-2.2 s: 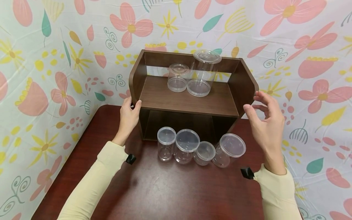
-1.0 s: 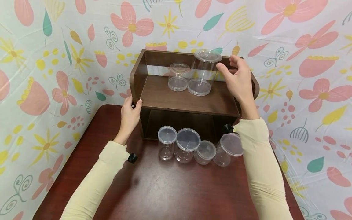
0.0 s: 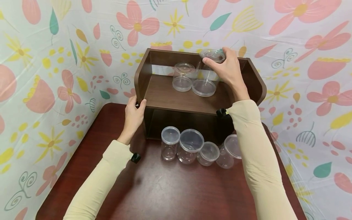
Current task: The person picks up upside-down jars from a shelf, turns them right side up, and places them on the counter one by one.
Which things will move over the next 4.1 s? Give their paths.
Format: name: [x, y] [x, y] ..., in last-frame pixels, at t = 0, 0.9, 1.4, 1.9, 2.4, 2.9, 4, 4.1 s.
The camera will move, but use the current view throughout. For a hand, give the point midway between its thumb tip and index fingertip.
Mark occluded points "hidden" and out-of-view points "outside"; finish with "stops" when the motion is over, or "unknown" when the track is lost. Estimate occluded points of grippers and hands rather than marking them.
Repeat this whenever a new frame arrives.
tall clear plastic jar: [208, 73] [208, 73] [215, 76] [223, 80] [234, 87] [244, 101] [229, 120] [226, 121]
left hand: [150, 96] [149, 97] [150, 97] [150, 97] [151, 97] [151, 98] [155, 112] [160, 114]
right hand: [217, 58] [218, 62] [227, 64] [242, 65] [266, 73] [282, 88] [264, 113] [261, 115]

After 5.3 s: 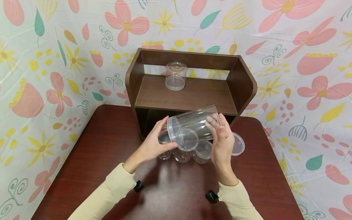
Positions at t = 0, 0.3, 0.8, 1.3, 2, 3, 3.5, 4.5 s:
tall clear plastic jar: [194, 125] [189, 126] [187, 124] [180, 120] [160, 115] [133, 117] [120, 116] [130, 132]
left hand: [178, 130] [178, 129] [177, 126] [166, 119] [145, 113] [119, 112] [109, 111] [129, 125]
right hand: [225, 118] [221, 119] [219, 120] [227, 117] [250, 109] [243, 108] stops

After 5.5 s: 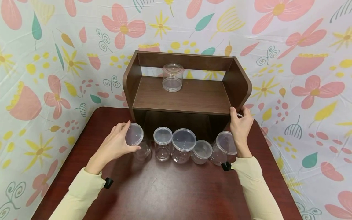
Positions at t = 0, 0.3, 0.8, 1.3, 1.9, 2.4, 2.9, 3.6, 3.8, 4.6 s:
left hand: [140, 134] [145, 136] [148, 137] [149, 139] [150, 139] [149, 135] [149, 119] [163, 84] [165, 78] [173, 64]

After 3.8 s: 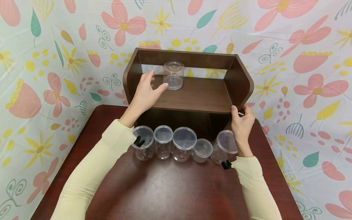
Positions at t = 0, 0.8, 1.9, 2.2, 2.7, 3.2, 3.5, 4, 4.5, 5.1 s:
short clear plastic jar: [174, 75] [174, 75] [175, 76] [175, 76] [173, 78] [166, 80] [160, 83] [154, 90] [153, 98] [160, 109]
left hand: [166, 76] [174, 61] [180, 64] [180, 65] [178, 66] [167, 68] [161, 70] [153, 78] [152, 86] [158, 98]

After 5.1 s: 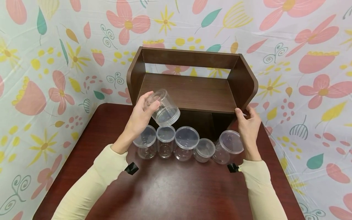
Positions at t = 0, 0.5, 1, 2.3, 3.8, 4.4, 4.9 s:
short clear plastic jar: [163, 108] [168, 114] [173, 119] [192, 130] [206, 131] [220, 129] [237, 128]
left hand: [161, 97] [167, 104] [173, 108] [190, 121] [182, 118] [157, 108] [141, 106]
right hand: [244, 107] [245, 112] [244, 118] [206, 137] [213, 135] [229, 133] [247, 130]

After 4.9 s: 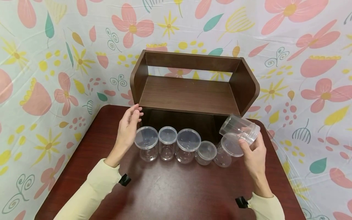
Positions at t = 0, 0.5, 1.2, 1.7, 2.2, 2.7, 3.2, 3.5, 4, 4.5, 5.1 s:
short clear plastic jar: [239, 130] [260, 129] [282, 126] [287, 128] [283, 132] [278, 134] [273, 137] [269, 140] [261, 146] [255, 151] [248, 156]
left hand: [144, 108] [140, 103] [145, 96] stops
right hand: [249, 133] [272, 132] [295, 127] [302, 128] [297, 129] [291, 132] [283, 135] [278, 139] [269, 144] [264, 150] [256, 154]

